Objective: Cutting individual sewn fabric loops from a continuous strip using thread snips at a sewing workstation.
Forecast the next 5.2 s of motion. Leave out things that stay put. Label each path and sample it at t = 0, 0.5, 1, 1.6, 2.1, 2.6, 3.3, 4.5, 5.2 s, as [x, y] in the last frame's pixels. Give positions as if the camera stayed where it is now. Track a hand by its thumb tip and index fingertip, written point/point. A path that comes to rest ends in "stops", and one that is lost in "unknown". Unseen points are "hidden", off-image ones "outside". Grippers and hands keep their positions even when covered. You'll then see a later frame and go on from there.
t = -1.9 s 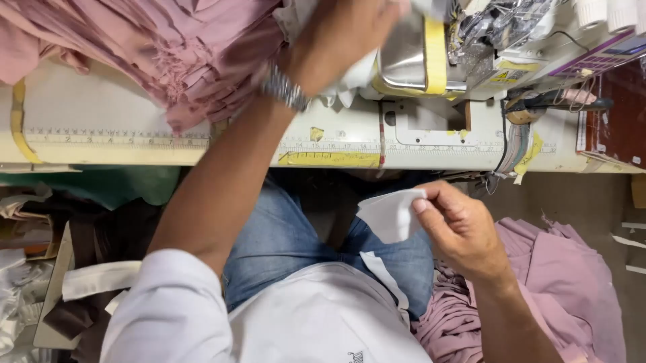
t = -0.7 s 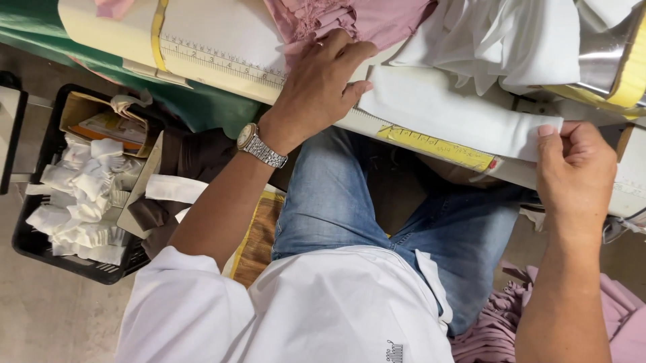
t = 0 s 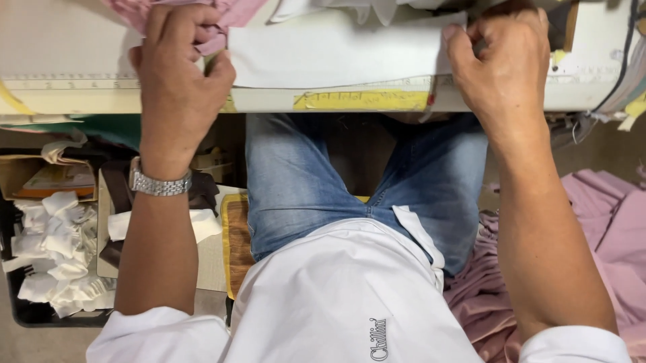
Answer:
white fabric strip: [343, 50] [341, 53] [331, 51] [321, 48] [322, 48] [316, 48] [413, 136] outside outside
left hand: [219, 58]/[218, 21] [214, 60]/[214, 38] [215, 59]/[205, 39] [209, 50]/[214, 40] [212, 50]/[209, 42] [210, 50]/[210, 38] [424, 126]/[422, 122] outside outside
right hand: [453, 29]/[474, 63] [467, 38]/[476, 31] [426, 67]/[422, 55] [428, 57]/[417, 41] [419, 61]/[416, 46] [402, 67]/[408, 62] [441, 128]/[439, 111] outside outside

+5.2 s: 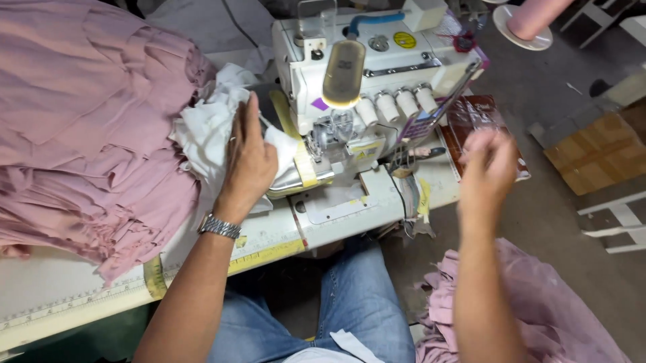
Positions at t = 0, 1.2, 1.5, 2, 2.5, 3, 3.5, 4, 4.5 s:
white fabric strip: [283, 149] [262, 174] [266, 182] [263, 315] [272, 299] [236, 292] [233, 315] [211, 304] [187, 349]
black thread snips: [428, 154] [328, 188] [303, 150] [302, 245] [281, 254] [291, 236] [262, 237] [238, 270] [227, 288]
chain of sewn white fabric loops: [212, 126] [212, 126] [212, 126] [212, 126] [229, 182] [220, 189] [214, 192] [212, 196] [196, 224]
left hand: [269, 146]/[253, 95] [255, 161]/[255, 161] [270, 176]/[268, 177] [272, 284]/[252, 218] [273, 295]/[251, 222] [241, 293]/[236, 290] [228, 318]/[227, 318] [215, 300]/[186, 268] [187, 353]/[185, 338]
right hand: [474, 139]/[469, 139] [325, 195]/[325, 175] [304, 161]/[303, 149] [300, 250]/[297, 239] [287, 254]/[277, 254] [290, 243]/[290, 233] [257, 247]/[259, 234] [236, 275]/[231, 263] [231, 295]/[237, 281]

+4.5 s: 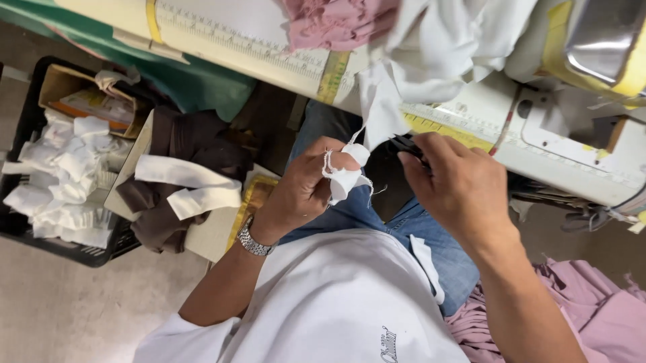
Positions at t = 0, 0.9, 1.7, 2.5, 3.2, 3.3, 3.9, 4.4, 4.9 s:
white fabric strip: [345, 176] [359, 160] [336, 164] [319, 173] [307, 199] [321, 187] [331, 166] [319, 163] [310, 169]
black thread snips: [408, 145] [393, 153] [424, 146] [457, 149] [356, 167] [352, 167] [380, 119] [368, 118] [419, 118]
chain of sewn white fabric loops: [444, 45] [465, 29] [451, 34] [465, 35] [455, 54] [455, 56] [462, 44] [464, 41] [485, 6]
left hand: [337, 178]/[355, 167] [362, 153]/[385, 119] [337, 161]/[358, 141] [306, 184]/[313, 155] [307, 202]/[307, 157] [335, 179]/[340, 141] [334, 165]/[345, 155] [309, 166]/[325, 150] [351, 192]/[368, 172]
right hand: [408, 155]/[423, 146] [394, 155]/[388, 158] [411, 153]/[412, 142] [445, 155]/[456, 149] [346, 170]/[357, 163] [346, 173]/[354, 166] [385, 127]/[387, 128] [375, 128]/[380, 130] [411, 133]/[414, 101]

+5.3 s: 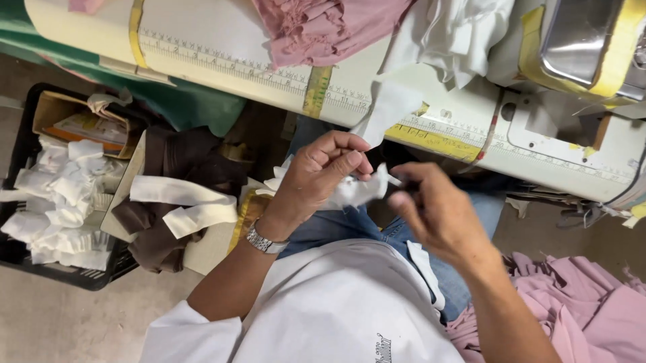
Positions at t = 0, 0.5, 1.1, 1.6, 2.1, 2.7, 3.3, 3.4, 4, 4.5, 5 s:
black thread snips: [406, 186] [355, 178] [433, 158] [471, 39] [404, 206] [420, 171] [405, 154] [397, 154] [380, 173] [380, 135] [415, 126]
chain of sewn white fabric loops: [449, 38] [449, 38] [449, 38] outside [470, 31] [467, 60] [439, 55] [433, 59] [423, 67] [430, 44] [431, 40]
white fabric loop: [378, 126] [363, 143] [291, 158] [281, 185] stops
bunch of white fabric loops: hidden hidden hidden hidden [466, 156] [454, 186] [395, 190] [384, 187] [350, 189] [340, 185] [324, 159]
left hand: [356, 155]/[365, 144] [331, 194]/[337, 180] [297, 205]/[315, 191] [359, 237]/[368, 201] [410, 141]/[421, 119] [396, 162]/[418, 115] [364, 192]/[374, 183] [360, 200]/[371, 192] [359, 178]/[368, 140] [345, 182]/[359, 169] [338, 154]/[356, 140]
right hand: [390, 197]/[394, 169] [349, 189]/[352, 177] [426, 165]/[429, 162] [447, 49]/[484, 5] [384, 214]/[399, 168] [405, 178]/[413, 160] [403, 163]/[414, 152] [396, 165]/[407, 152] [375, 180]/[378, 168] [382, 143]/[385, 134] [407, 141]/[416, 128]

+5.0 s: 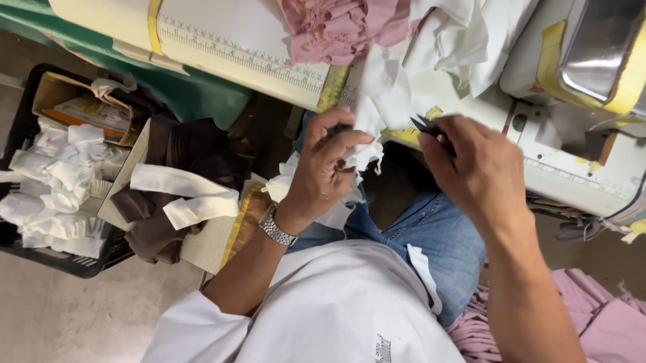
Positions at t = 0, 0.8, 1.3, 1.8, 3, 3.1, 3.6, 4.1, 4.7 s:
black thread snips: [430, 129] [411, 97] [470, 39] [406, 191] [398, 141] [402, 145] [433, 133] [451, 91] [434, 200]
chain of sewn white fabric loops: [454, 45] [461, 35] [471, 6] [473, 32] [464, 49] [465, 47] [464, 52] [460, 36] [456, 62]
bunch of white fabric loops: [363, 149] [364, 140] [300, 188] [321, 196] stops
bunch of white fabric loops: hidden hidden hidden [382, 176] [363, 174] [357, 178] [369, 151] [363, 170] [393, 167]
left hand: [352, 152]/[373, 139] [352, 147]/[352, 140] [325, 220]/[344, 197] [357, 161]/[376, 149] [367, 178]/[375, 168] [370, 179]/[376, 163] [372, 152]/[377, 147] [368, 164]/[372, 157] [382, 159]/[387, 153]
right hand: [421, 143]/[430, 132] [409, 110]/[424, 99] [449, 50]/[478, 15] [382, 198]/[389, 167] [400, 150]/[407, 142] [397, 153]/[407, 143] [427, 145]/[438, 131] [431, 97]/[453, 75] [413, 198]/[425, 191]

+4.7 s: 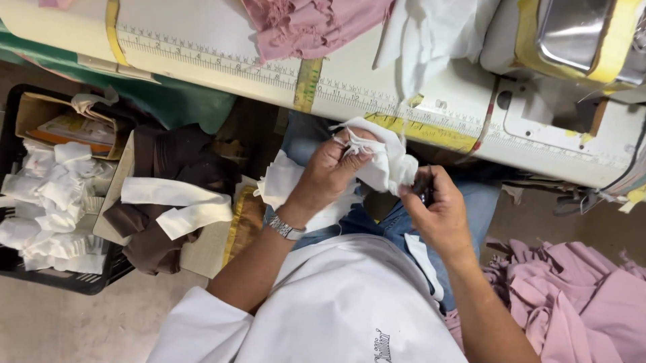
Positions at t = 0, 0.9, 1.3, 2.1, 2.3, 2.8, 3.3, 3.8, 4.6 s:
black thread snips: [424, 189] [346, 190] [361, 188] [379, 134] [391, 145] [359, 143] [374, 72] [380, 163] [390, 162]
chain of sewn white fabric loops: [434, 42] [404, 80] [412, 69] [430, 59] [415, 67] [421, 61] [434, 20] [452, 14] [438, 34]
bunch of white fabric loops: [378, 159] [323, 208] [332, 206] [346, 191] [309, 199] [295, 209] [301, 195] [289, 193] [289, 193]
small bunch of white fabric loops: hidden hidden hidden hidden hidden hidden [355, 104] [394, 120] [373, 139]
left hand: [366, 152]/[371, 145] [312, 217]/[329, 217] [325, 223]/[332, 217] [338, 209]/[347, 202] [303, 216]/[316, 206] [292, 232]/[310, 221] [358, 232]/[369, 200] [399, 150]/[391, 102] [381, 137]/[391, 111]
right hand: [403, 188]/[414, 180] [353, 198]/[353, 185] [360, 196]/[361, 183] [385, 144]/[387, 144] [392, 156]/[396, 150] [364, 150]/[371, 149] [383, 87]/[393, 78] [378, 171]/[379, 157] [391, 164]/[392, 157]

